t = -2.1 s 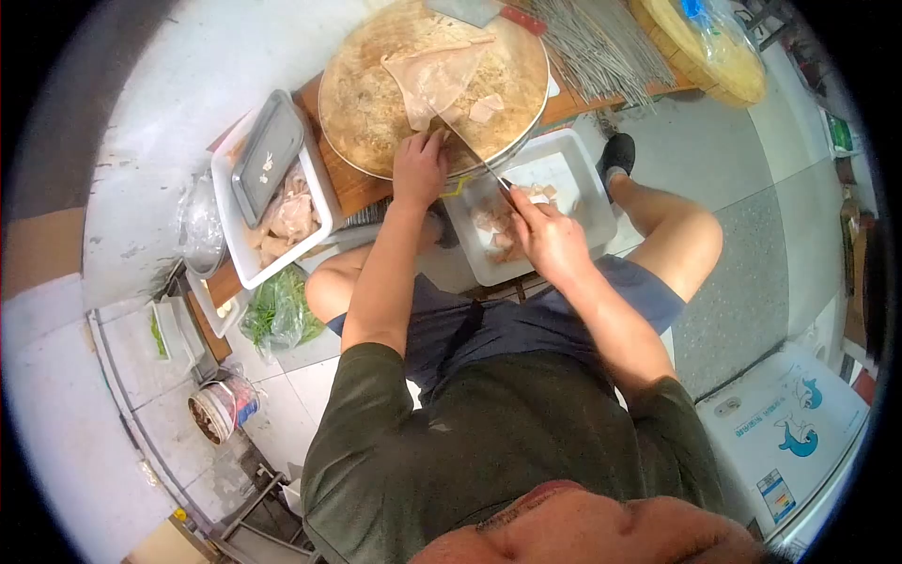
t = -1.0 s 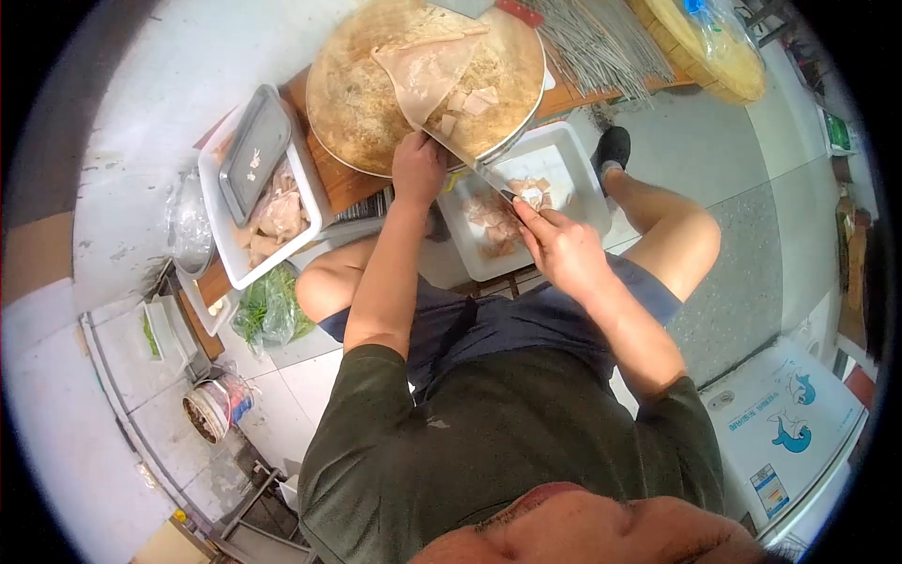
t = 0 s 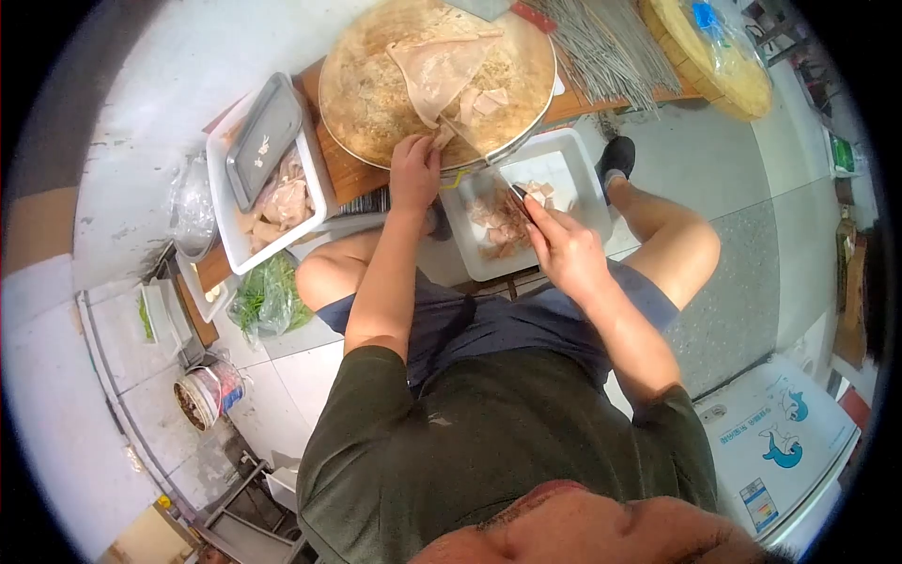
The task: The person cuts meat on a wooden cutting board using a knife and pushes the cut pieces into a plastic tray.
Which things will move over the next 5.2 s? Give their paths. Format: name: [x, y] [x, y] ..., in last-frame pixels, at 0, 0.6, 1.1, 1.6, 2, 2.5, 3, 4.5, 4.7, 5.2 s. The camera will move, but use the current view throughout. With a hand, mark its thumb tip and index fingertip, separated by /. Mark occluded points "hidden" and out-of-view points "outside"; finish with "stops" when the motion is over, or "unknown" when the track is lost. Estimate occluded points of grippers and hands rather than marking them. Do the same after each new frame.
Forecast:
dark-handled cleaver: [486, 159] [467, 176] [460, 171] [444, 149] [449, 170] [440, 181] [460, 152] [554, 151] [483, 100] [407, 71]
large triangular meat slab: [440, 69] [440, 69] [440, 69] [440, 69] [440, 69] [440, 69] [440, 69] [437, 58] [428, 69] [416, 64]
short meat strip: [440, 140] [428, 147] [426, 145] [426, 141] [423, 153] [415, 159] [424, 146] hidden hidden hidden
left hand: [434, 150]/[430, 139] [427, 150]/[425, 140] [428, 150]/[426, 139] [424, 150]/[423, 139] [412, 163]/[411, 153] [413, 164]/[415, 153] [414, 154]/[411, 147] [443, 102]/[438, 85] [414, 97]/[397, 70] [411, 91]/[385, 61]
right hand: [531, 229]/[526, 200] [517, 244]/[509, 214] [511, 241]/[503, 211] [491, 210]/[484, 179] [506, 243]/[499, 212] [496, 242]/[485, 212] [517, 215]/[512, 185] [593, 233]/[596, 208] [526, 174]/[532, 151] [443, 108]/[446, 90]

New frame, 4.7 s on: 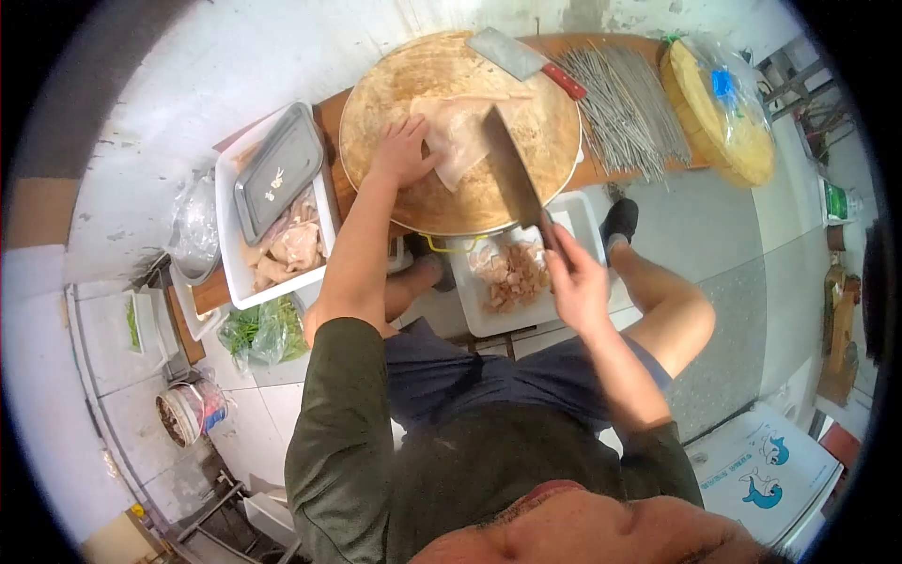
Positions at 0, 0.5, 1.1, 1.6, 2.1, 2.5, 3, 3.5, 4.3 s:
dark-handled cleaver: [514, 175] [441, 131] [431, 125] [432, 128] [428, 126] [424, 123] [422, 115] [427, 126] [429, 139]
left hand: [439, 153]/[424, 121] [436, 146]/[412, 109] [434, 144]/[415, 109] [439, 158]/[422, 114] [440, 158]/[424, 116] [437, 165]/[425, 123] [436, 155]/[424, 118] [445, 178]/[434, 148] [445, 183]/[435, 151]
right hand: [548, 256]/[555, 231] [475, 178]/[478, 157] [463, 171]/[463, 149] [462, 177]/[462, 154] [457, 178]/[458, 150] [451, 173]/[452, 147] [447, 162]/[448, 136] [453, 169]/[453, 146] [460, 202]/[458, 174]

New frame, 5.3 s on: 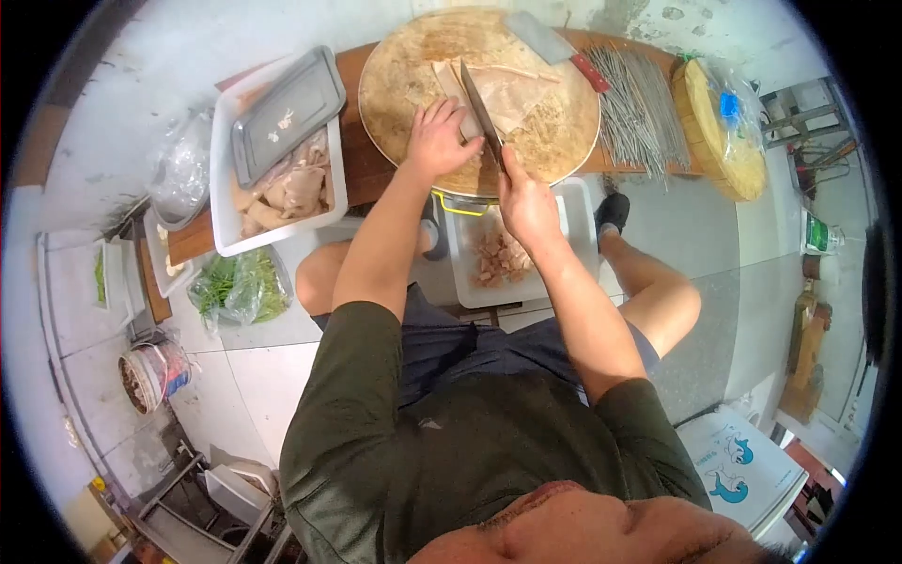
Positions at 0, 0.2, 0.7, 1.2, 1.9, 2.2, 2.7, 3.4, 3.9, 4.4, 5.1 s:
dark-handled cleaver: [482, 116] [506, 144] [539, 194] [535, 188] [568, 208] [545, 205] [537, 201] [528, 205] [524, 203] [524, 197] [542, 184]
long meat strip: [455, 96] [458, 98] [452, 110] [430, 114] [480, 162] [470, 168] [469, 172] [470, 170] [470, 171] [471, 171] [485, 170]
left hand: [478, 145]/[462, 108] [484, 145]/[465, 114] [430, 136]/[429, 134] [431, 120]/[430, 120] [501, 177]/[511, 165] [499, 181]/[504, 169] [498, 190]/[502, 176] [482, 189]/[483, 175] [476, 190]/[477, 179] stops
right hand: [503, 178]/[506, 150] [533, 209]/[535, 182] [572, 263]/[574, 236] [570, 258]/[571, 229] [588, 280]/[593, 245] [574, 282]/[573, 250] [566, 282]/[557, 249] [545, 287]/[539, 255] [548, 289]/[538, 253] [543, 283]/[534, 250] [554, 265]/[551, 234]

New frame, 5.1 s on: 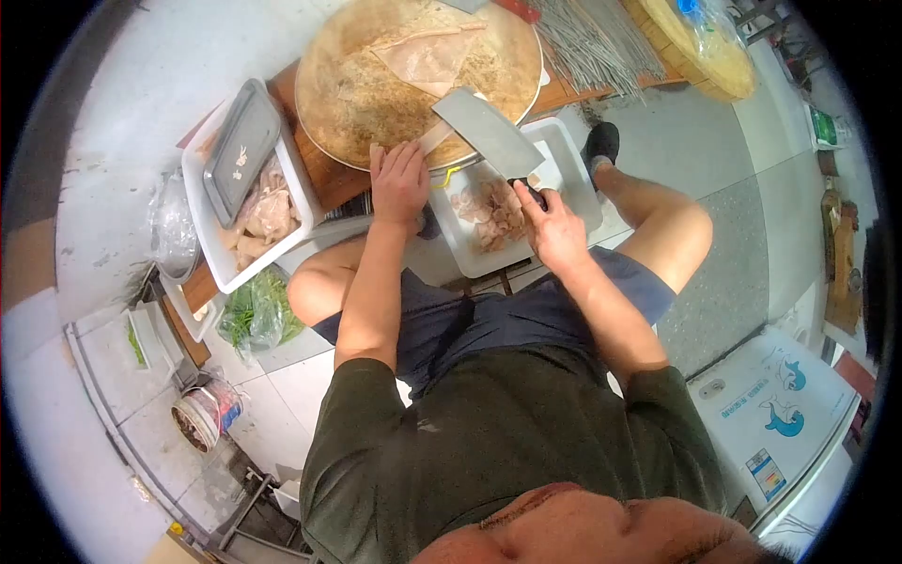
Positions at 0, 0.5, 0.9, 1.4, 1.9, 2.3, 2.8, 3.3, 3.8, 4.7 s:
dark-handled cleaver: [490, 137] [528, 110] [425, 120] [455, 88] [446, 132] [439, 136] [358, 124] [412, 107] [494, 142] [468, 141]
long meat strip: [426, 142] [430, 137] [398, 155] [398, 155] [398, 155] [398, 155] [398, 155] [398, 155] [397, 152] [407, 162]
small white meat scrap: hidden hidden hidden [384, 118] [394, 116] [394, 118] [308, 115] [224, 164] hidden hidden
left hand: [422, 164]/[421, 151] [425, 156]/[424, 147] [348, 139]/[344, 129] [370, 126]/[374, 120] [388, 124]/[389, 121] [390, 119]/[389, 117] [301, 116]/[303, 119] [226, 162]/[226, 165] [446, 139]/[447, 132] [450, 141]/[451, 133]
right hand: [530, 217]/[515, 186] [579, 195]/[560, 164] [521, 181]/[477, 155] [526, 147]/[514, 125] [514, 168]/[500, 154] [507, 168]/[492, 155] [437, 142]/[424, 128] [495, 145]/[482, 122] [544, 213]/[539, 180] [513, 194]/[508, 164]

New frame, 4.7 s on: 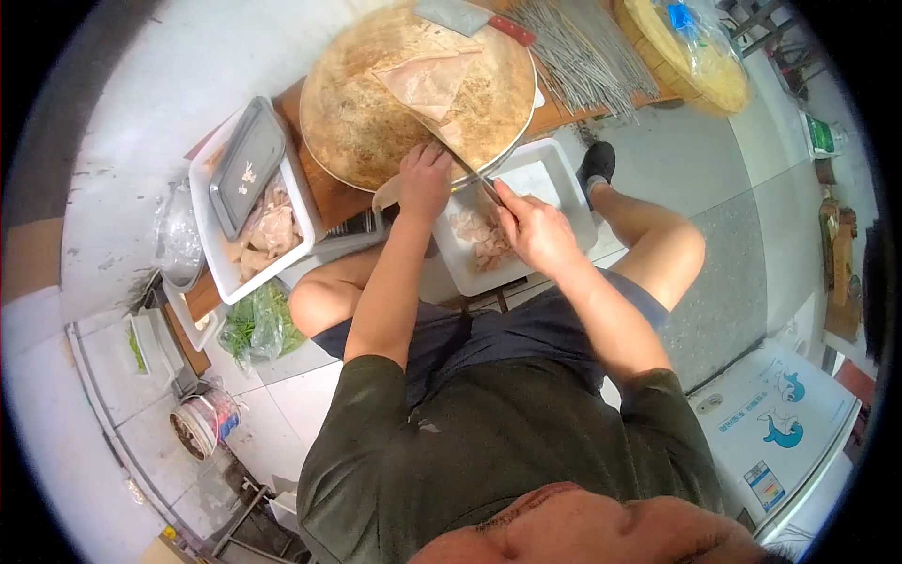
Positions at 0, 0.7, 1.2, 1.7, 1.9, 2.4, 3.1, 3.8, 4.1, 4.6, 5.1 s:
dark-handled cleaver: [462, 164] [454, 191] [438, 171] [439, 197] [441, 200] [438, 195] [479, 160] [451, 187] [449, 185] [453, 182] [442, 204]
long meat strip: [404, 183] [392, 190] [404, 177] [400, 187] [400, 188] [401, 184] [397, 157] [418, 175] [419, 174] [412, 181] [402, 187]
bunch of cut meat pieces: hidden [444, 136] [444, 136] [444, 136] [444, 136] [444, 136] [461, 120] [463, 129] stops
left hand: [447, 163]/[448, 155] [430, 179]/[431, 167] [427, 181]/[428, 173] [421, 185]/[421, 173] [421, 188]/[419, 176] [419, 190]/[421, 177] [407, 158]/[401, 156] [432, 181]/[432, 171] [432, 179]/[431, 167] [410, 192]/[400, 178] [413, 196]/[408, 184]
right hand: [505, 214]/[500, 186] [506, 255]/[499, 224] [488, 224]/[479, 197] [497, 251]/[487, 223] [499, 255]/[490, 227] [496, 254]/[484, 223] [522, 214]/[518, 187] [503, 252]/[498, 224] [501, 244]/[493, 217] [499, 239]/[494, 209] [492, 263]/[485, 234]

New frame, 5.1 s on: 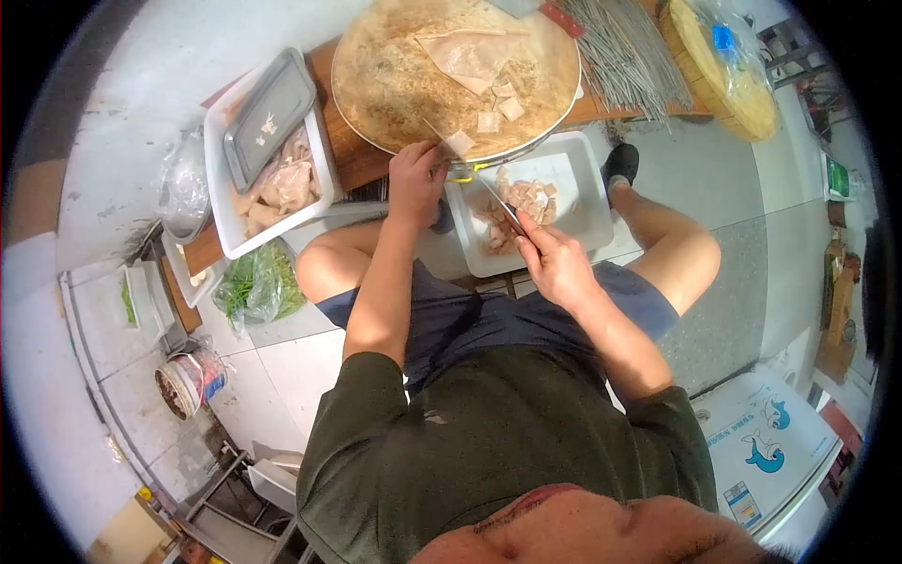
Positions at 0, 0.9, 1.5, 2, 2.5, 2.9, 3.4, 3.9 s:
dark-handled cleaver: [479, 176] [504, 133] [541, 145] [581, 207] [583, 151] [527, 86] [471, 52] [456, 45]
long meat strip: [438, 154] [435, 129] hidden hidden hidden hidden hidden hidden
bunch of cut meat pieces: [500, 111] [500, 111] [502, 112] [518, 206] stops
left hand: [445, 166]/[441, 153] [441, 132]/[434, 127] [513, 117]/[502, 101] [525, 192]/[522, 181] [473, 83]/[473, 77] [466, 93]/[467, 87] [456, 86]/[437, 53] [458, 96]/[430, 41]
right hand: [522, 243]/[519, 213] [554, 206]/[553, 178] [589, 199]/[578, 182] [618, 275]/[621, 250] [621, 235]/[621, 209] [570, 158]/[571, 141] [506, 95]/[509, 83] [489, 87]/[493, 72]

